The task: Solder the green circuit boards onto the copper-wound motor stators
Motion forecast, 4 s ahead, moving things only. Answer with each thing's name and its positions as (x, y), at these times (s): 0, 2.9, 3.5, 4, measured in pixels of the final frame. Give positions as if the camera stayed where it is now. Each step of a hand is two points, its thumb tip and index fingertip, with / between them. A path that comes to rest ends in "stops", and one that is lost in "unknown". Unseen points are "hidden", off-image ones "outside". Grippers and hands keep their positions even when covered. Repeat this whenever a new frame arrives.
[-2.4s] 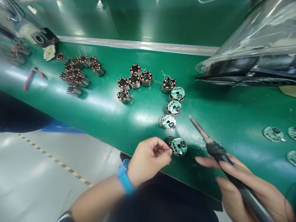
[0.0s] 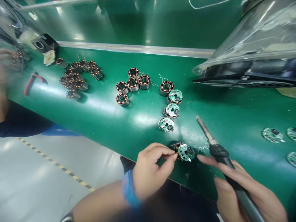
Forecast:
black-handled soldering iron: hidden (232, 168) (225, 166) (200, 164)
copper-wound stator with green circuit board: (185, 152) (186, 148) (192, 151) (181, 150)
left hand: (170, 154)/(175, 156) (174, 149)/(179, 151) (181, 155)/(192, 148) (176, 161)/(179, 140)

